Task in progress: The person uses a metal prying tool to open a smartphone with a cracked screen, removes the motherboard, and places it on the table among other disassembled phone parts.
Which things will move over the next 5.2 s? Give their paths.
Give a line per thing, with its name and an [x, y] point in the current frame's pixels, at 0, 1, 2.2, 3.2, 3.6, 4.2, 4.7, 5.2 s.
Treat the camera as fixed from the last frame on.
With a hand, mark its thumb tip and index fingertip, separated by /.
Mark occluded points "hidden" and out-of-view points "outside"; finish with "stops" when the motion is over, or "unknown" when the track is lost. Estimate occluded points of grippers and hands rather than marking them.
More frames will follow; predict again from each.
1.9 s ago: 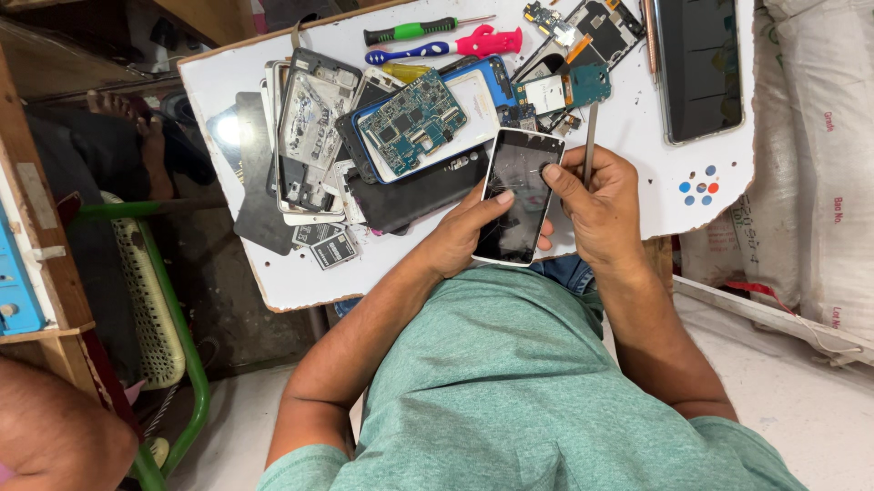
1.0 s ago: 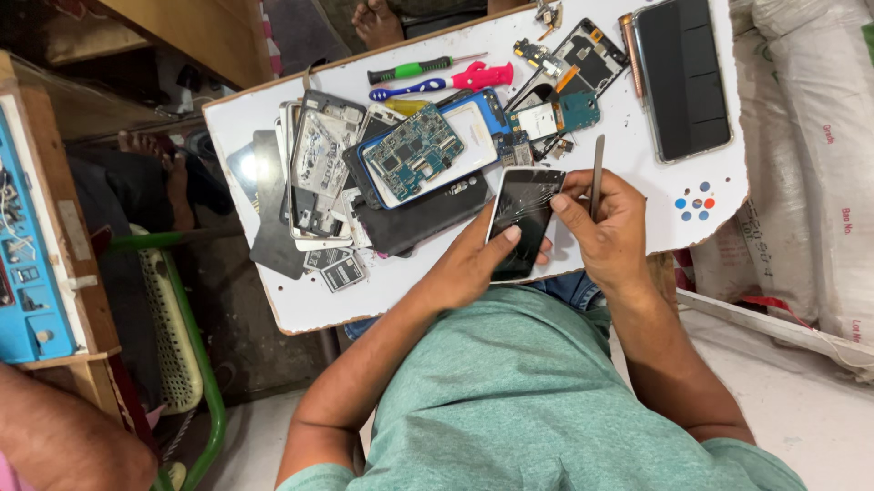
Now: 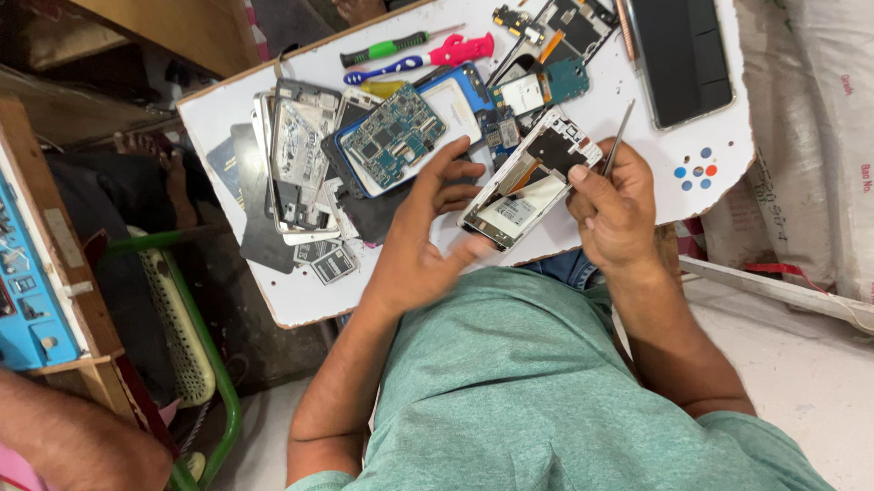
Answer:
white smartphone with cracked screen: [530, 180] [486, 169] [480, 172] [482, 175] [487, 176] [492, 180] [471, 176] [477, 177]
metal prying tool: [617, 140] [525, 205] [543, 184] hidden hidden [494, 225] [558, 200] [484, 231]
left hand: [492, 247]/[460, 141] [429, 158]/[528, 157] [427, 161]/[524, 152] [430, 163]/[523, 155] [433, 161]/[525, 163] [442, 165]/[526, 161] [410, 158]/[513, 160] [420, 159]/[521, 159]
right hand: [578, 170]/[584, 167] [484, 238]/[515, 210] [512, 200]/[527, 204] [495, 217]/[480, 216] [508, 212]/[475, 199] [513, 218]/[479, 175] [536, 201]/[528, 188] [500, 226]/[472, 198]

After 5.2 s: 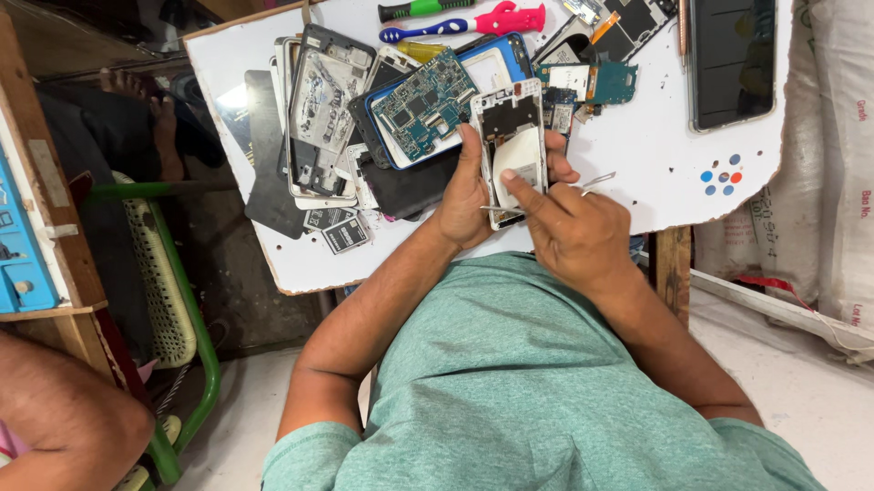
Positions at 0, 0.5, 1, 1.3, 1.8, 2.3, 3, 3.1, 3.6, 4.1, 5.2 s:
metal prying tool: [511, 210] [508, 204] [528, 186] [533, 179] [540, 155] [530, 171] [539, 173] [546, 172] [529, 210] [523, 200] [540, 178]
left hand: [455, 126]/[559, 140] [469, 130]/[564, 153] [463, 129]/[562, 150] [460, 128]/[552, 137] [461, 137]/[539, 134] [440, 134]/[554, 155] [439, 129]/[558, 153] [437, 132]/[561, 147] [438, 127]/[562, 147] [446, 130]/[559, 142] [445, 124]/[555, 150]
right hand: [527, 207]/[505, 174] [529, 206]/[503, 154] [542, 187]/[525, 140] [514, 192]/[536, 140] [500, 178]/[537, 126] [494, 206]/[530, 140] [511, 214]/[540, 145] [513, 211]/[540, 143] [508, 230]/[528, 189] [508, 209]/[526, 189] [516, 202]/[542, 194]

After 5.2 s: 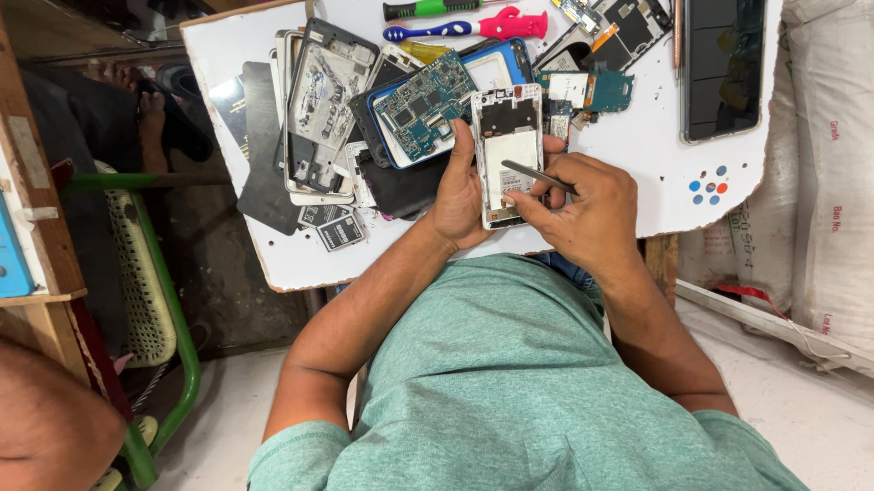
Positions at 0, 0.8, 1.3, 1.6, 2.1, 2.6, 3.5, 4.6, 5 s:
white smartphone with cracked screen: [511, 155] [514, 156] [515, 165] [523, 179] [527, 187] [526, 195] [534, 207] stops
metal prying tool: [539, 177] hidden hidden [601, 212] [556, 229] [564, 186] [576, 116] [609, 109] [611, 107]
left hand: [448, 120]/[556, 150] [454, 124]/[564, 146] [457, 126]/[570, 145] [488, 151]/[563, 162] [492, 166]/[537, 177] [497, 160]/[557, 188] [508, 152]/[576, 206] [512, 148]/[584, 209] [513, 149]/[582, 207]
right hand: [515, 199]/[541, 193] outside/[714, 463] [659, 433]/[693, 428] [558, 161]/[570, 127] [544, 169]/[548, 149] [542, 155]/[566, 123] [565, 140]/[541, 148] [574, 133]/[555, 128] [571, 131]/[553, 127]

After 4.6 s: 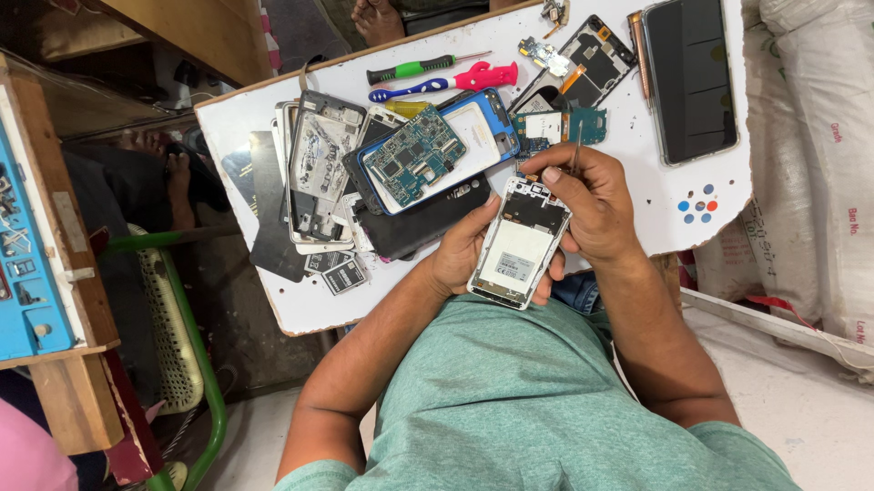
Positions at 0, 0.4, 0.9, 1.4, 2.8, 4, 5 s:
white smartphone with cracked screen: [520, 243] [521, 243] [523, 244] [522, 243] [522, 240] [481, 225] [404, 237]
metal prying tool: [578, 147] [580, 146] [586, 154] [588, 151] [577, 145] [661, 147] [609, 159]
left hand: [492, 190]/[568, 241] [493, 191]/[566, 239] [493, 191]/[566, 238] [494, 192]/[569, 240] [495, 189]/[562, 233] [448, 239]/[510, 190] [392, 222]/[383, 183]
right hand: [548, 172]/[530, 168] [545, 170]/[529, 167] [552, 174]/[531, 169] [547, 180]/[534, 173] [550, 170]/[532, 165] [644, 167]/[634, 156] [540, 211]/[565, 164]

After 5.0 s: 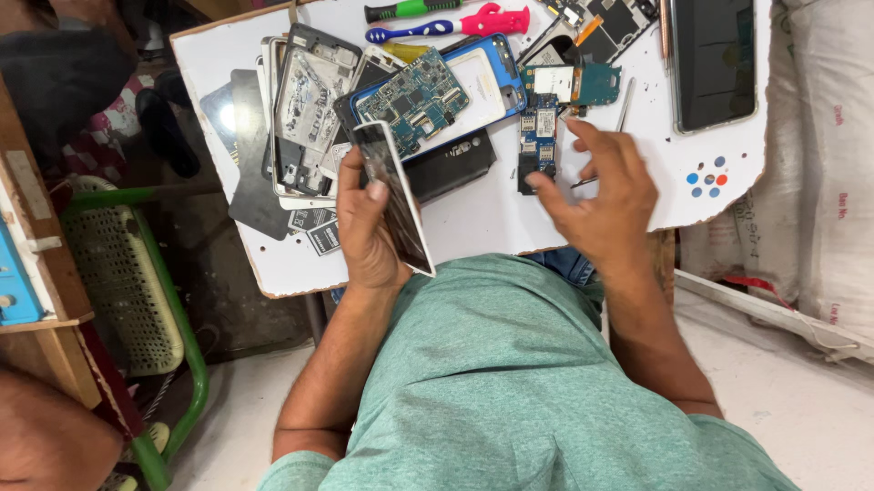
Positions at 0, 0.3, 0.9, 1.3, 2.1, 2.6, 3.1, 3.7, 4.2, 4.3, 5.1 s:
white smartphone with cracked screen: [396, 198] [422, 204] [464, 205] [463, 207] [473, 205] [474, 206] [476, 205] [475, 205] [477, 215] [475, 214] [481, 219]
narrow blue and black motherboard: [538, 143] [568, 135] [493, 210] [487, 210] [506, 198] [512, 184] [516, 184] [515, 185] [498, 215] [495, 214] [598, 140]
left hand: [383, 180]/[374, 138] [430, 199]/[396, 142] [474, 213]/[470, 201] [478, 217]/[470, 202] [477, 206]/[476, 209] [475, 206]/[480, 202] [479, 213]/[480, 214] [478, 213]/[482, 211] [461, 200]/[483, 201] [458, 200]/[480, 201] [478, 226]/[457, 144]
right hand: [541, 177]/[571, 126] [565, 156]/[593, 104] [520, 219]/[515, 183] [516, 216]/[510, 188] [528, 195]/[531, 165] [551, 174]/[547, 153] [556, 173]/[548, 154] [555, 176]/[550, 154] [545, 236]/[539, 201] [540, 236]/[535, 201] [667, 159]/[660, 143]

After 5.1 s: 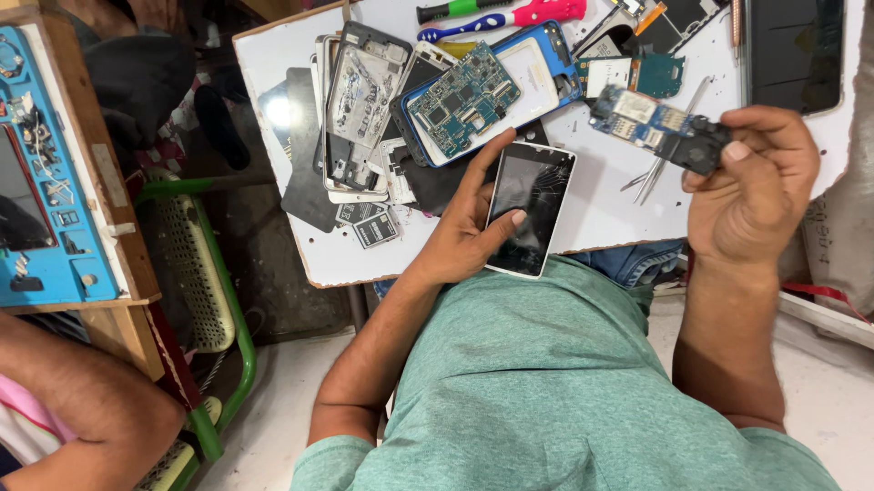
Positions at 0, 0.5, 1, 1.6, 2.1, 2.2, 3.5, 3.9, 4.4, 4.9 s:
white smartphone with cracked screen: [527, 210] [534, 210] [453, 218] [514, 66] [500, 66] [492, 69] [482, 134] [482, 134] [482, 134] [487, 140]
narrow blue and black motherboard: [660, 128] [645, 123] [625, 134] [620, 124] [621, 117] [620, 117] [536, 219] [514, 221] [500, 213] [500, 213]
blue phone housing with white insert: [490, 94] [490, 94] [490, 94] [490, 94] [511, 73] [507, 76] [501, 124] [501, 124] [501, 124] [512, 129]
grey phone midframe with silver plate: [365, 105] [365, 105] [365, 105] [365, 105] [365, 105] [365, 105] [333, 114] [317, 135] [305, 135] [297, 144]
black phone back cover: [451, 180] [451, 180] [451, 180] [451, 180] [451, 180] [451, 180] [416, 198] [387, 182] stops
white-edged phone display frame: [427, 68] [427, 68] [427, 68] hidden hidden hidden [409, 99] [386, 106] [371, 89] [367, 91]
left hand: [524, 217]/[506, 133] [527, 220]/[506, 135] [414, 235]/[508, 150] [522, 123]/outside [513, 183]/[504, 34] [499, 190]/[492, 39] [431, 214]/[388, 117] [413, 202]/[356, 131] [404, 187]/[356, 108] [400, 184]/[344, 109]
right hand: [734, 149]/[727, 132] [720, 141]/[710, 130] [694, 148]/[682, 137] [677, 145]/[678, 128] [676, 136]/[677, 123] [675, 137]/[677, 124] [582, 211]/[563, 192] [557, 212]/[539, 194] [525, 194]/[527, 161] [497, 187]/[442, 106]

